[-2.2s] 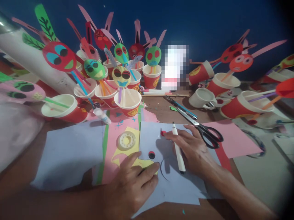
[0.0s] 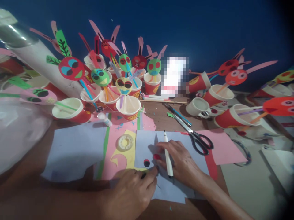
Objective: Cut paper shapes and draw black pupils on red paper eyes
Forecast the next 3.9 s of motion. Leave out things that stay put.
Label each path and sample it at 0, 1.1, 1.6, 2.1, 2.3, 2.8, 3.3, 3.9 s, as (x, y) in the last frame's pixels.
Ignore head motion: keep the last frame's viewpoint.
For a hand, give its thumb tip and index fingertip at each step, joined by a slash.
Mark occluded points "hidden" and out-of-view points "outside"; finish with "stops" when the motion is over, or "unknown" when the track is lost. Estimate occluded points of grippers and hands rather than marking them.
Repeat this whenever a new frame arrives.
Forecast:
white marker with black tip: (168, 155) (175, 151) stops
small red paper circle: (156, 157) (157, 150) (157, 150) (157, 150) (157, 150) (157, 148) stops
left hand: (147, 189)/(155, 179) (143, 148)/(148, 150) (155, 143)/(152, 144) (154, 143)/(152, 144) (153, 140)/(152, 145) (153, 140)/(152, 144) (153, 141)/(152, 145) (148, 144)/(151, 148)
right hand: (160, 157)/(157, 147) (170, 148)/(164, 147) (170, 148)/(164, 146) stops

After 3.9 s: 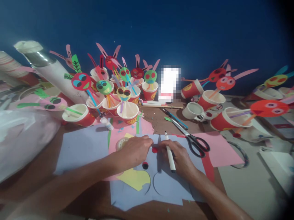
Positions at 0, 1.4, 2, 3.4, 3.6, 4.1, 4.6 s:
white marker with black tip: (170, 153) (174, 152) (167, 157) (163, 157) (163, 157) (162, 156) (175, 156)
small red paper circle: (155, 150) (158, 153) (154, 161) stops
left hand: (146, 147)/(149, 150) (156, 151)/(157, 156) (142, 182)/(145, 182) (146, 181)/(152, 167) (146, 182)/(152, 165) (148, 183)/(152, 163) (151, 185)/(152, 167)
right hand: (166, 151)/(159, 148) (162, 151)/(163, 143) (161, 159)/(157, 149) (161, 158)/(155, 149) (161, 158)/(155, 149) (160, 156)/(154, 149) (165, 153)/(161, 144)

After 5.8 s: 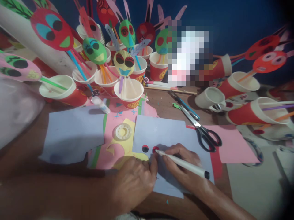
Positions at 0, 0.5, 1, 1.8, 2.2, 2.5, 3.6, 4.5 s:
white marker with black tip: (182, 163) (182, 164) (182, 165) (181, 165) (182, 164) (184, 165) (188, 166) (180, 165)
right hand: (165, 155)/(167, 158) (165, 155)/(166, 158) (164, 155)/(165, 158) (164, 155)/(165, 158) (165, 155)/(166, 157) (166, 155)/(168, 157) (171, 157)/(173, 161) (168, 156)/(162, 150)

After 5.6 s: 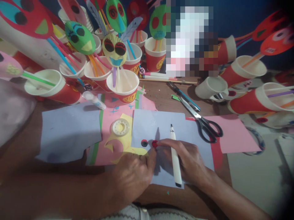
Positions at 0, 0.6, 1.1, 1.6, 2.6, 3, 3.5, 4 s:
white marker with black tip: (175, 157) (190, 156) (188, 156) (187, 157) (186, 157) (190, 155) (188, 156) (188, 153)
right hand: (168, 152)/(162, 143) (171, 148)/(171, 149) (171, 146)/(170, 150) (169, 147)/(169, 151) (168, 149)/(168, 153) (170, 146)/(170, 151) (169, 147)/(169, 151) (169, 146)/(168, 149)

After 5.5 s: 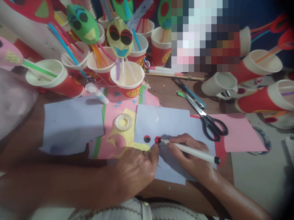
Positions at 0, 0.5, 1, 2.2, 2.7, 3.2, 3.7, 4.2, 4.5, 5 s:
left hand: (148, 161)/(154, 145) (148, 161)/(155, 145) (147, 160)/(155, 144) (147, 161)/(155, 145) (148, 160)/(155, 145) (148, 160)/(155, 145) (147, 161)/(155, 145) (144, 161)/(155, 144) (143, 157)/(153, 142) (143, 156)/(153, 142)

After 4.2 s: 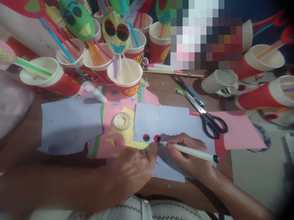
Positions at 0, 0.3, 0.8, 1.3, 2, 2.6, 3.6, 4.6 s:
left hand: (144, 159)/(154, 143) (142, 155)/(152, 141) (142, 155)/(152, 140) (143, 156)/(153, 141) (143, 156)/(153, 140) (140, 155)/(153, 140) (141, 155)/(154, 140) (138, 156)/(153, 141)

